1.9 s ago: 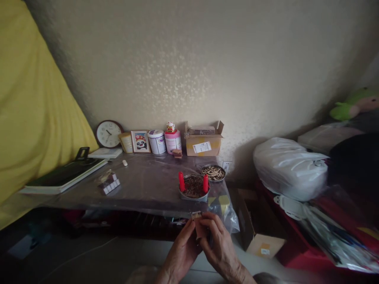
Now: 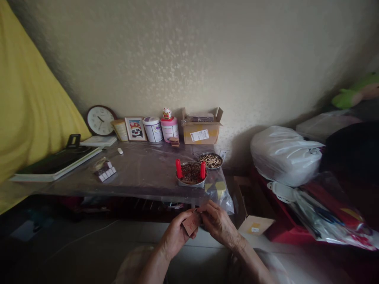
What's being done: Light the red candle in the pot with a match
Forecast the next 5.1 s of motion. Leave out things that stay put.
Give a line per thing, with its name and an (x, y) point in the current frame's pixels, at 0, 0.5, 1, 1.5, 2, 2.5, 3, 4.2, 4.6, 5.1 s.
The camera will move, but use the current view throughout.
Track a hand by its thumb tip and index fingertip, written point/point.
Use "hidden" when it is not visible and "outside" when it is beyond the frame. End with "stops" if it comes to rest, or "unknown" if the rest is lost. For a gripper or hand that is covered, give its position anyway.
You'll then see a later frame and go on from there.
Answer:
brown matchbox: (191, 223) (192, 226) (192, 227) (192, 227) (187, 218) (183, 218) (186, 215) (195, 208) (195, 209) (192, 205)
wooden match: hidden hidden hidden hidden (199, 210) (198, 211) hidden (203, 206) (204, 202) (205, 198)
left hand: (191, 212)/(198, 214) (192, 213)/(199, 216) (193, 215)/(199, 219) (192, 214)/(199, 212) (186, 206)/(193, 203) (183, 205)/(187, 209) (183, 204)/(187, 206) (193, 210)/(195, 203) (193, 210)/(194, 204) (192, 207)/(193, 203)
right hand: (204, 213)/(198, 214) (201, 216)/(197, 220) (202, 218)/(198, 220) (204, 217)/(202, 221) (205, 209)/(201, 212) (200, 212)/(201, 214) (196, 223)/(191, 224) (210, 204)/(209, 201) (206, 211)/(201, 209) (207, 207)/(202, 205)

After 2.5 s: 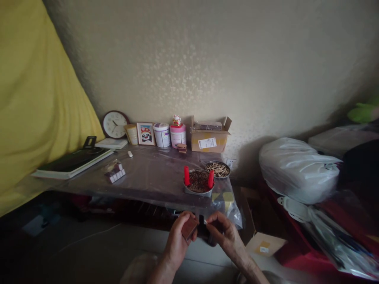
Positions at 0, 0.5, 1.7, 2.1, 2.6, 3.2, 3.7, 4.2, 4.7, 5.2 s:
brown matchbox: (189, 228) (193, 225) (202, 219) (203, 219) (200, 215) (200, 209) (196, 209) (203, 210) (195, 209) (182, 211)
wooden match: (204, 222) hidden (211, 216) (212, 213) (213, 209) (215, 203) (226, 197) (215, 205) (229, 197) (231, 188)
left hand: (190, 214)/(194, 218) (190, 213)/(193, 216) (200, 220)/(202, 213) (200, 220)/(201, 213) (199, 216)/(200, 213) (199, 209)/(199, 208) (192, 209)/(193, 208) (200, 210)/(202, 209) (192, 210)/(193, 209) (178, 212)/(179, 211)
right hand: (207, 223)/(208, 225) (203, 235)/(198, 235) (218, 215)/(216, 212) (213, 223)/(209, 219) (214, 219)/(210, 215) (224, 214)/(218, 211) (234, 201)/(231, 200) (224, 217)/(218, 215) (234, 201)/(230, 202) (239, 191)/(236, 194)

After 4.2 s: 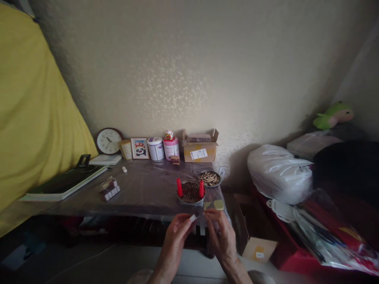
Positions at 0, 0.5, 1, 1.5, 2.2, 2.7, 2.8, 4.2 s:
brown matchbox: (193, 218) (186, 218) (175, 222) (175, 225) stops
wooden match: (203, 212) (216, 204) (217, 195) (209, 186) (205, 180) stops
left hand: (190, 218)/(192, 217) (183, 218)/(185, 218) (171, 222)/(173, 221) (171, 225)/(172, 225) stops
right hand: (210, 222)/(205, 221) (220, 207)/(218, 209) (222, 198)/(221, 200) (214, 188)/(213, 190) (209, 181)/(211, 183) stops

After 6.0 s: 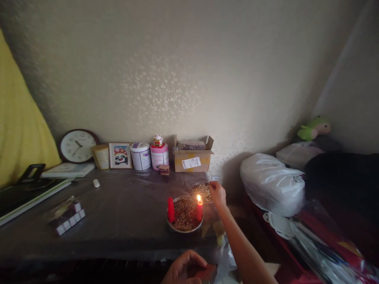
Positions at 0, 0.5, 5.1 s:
right hand: (210, 186)/(209, 185) (216, 237)/(213, 241) unknown

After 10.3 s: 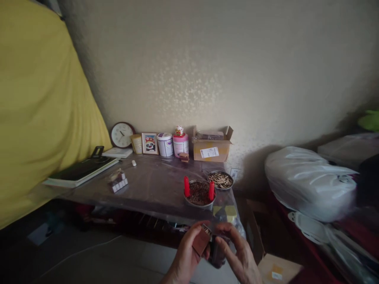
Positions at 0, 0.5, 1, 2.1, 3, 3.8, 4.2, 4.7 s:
brown matchbox: (202, 240) (202, 240) (203, 242) (211, 234) (207, 230) (209, 227) (208, 227) (203, 223)
wooden match: (213, 234) hidden hidden hidden (222, 221) (215, 225) (214, 225) (210, 221)
left hand: (201, 226)/(209, 223) (200, 225)/(206, 224) (202, 227)/(205, 234) (210, 235)/(211, 227) (208, 232)/(207, 224) (206, 231)/(207, 224) (206, 229)/(207, 223) (200, 225)/(202, 221)
right hand: (217, 238)/(217, 230) (204, 254)/(207, 230) (207, 254)/(208, 232) (217, 239)/(216, 226) (231, 227)/(230, 220) (223, 235)/(217, 229) (222, 234)/(216, 229) (219, 233)/(213, 230)

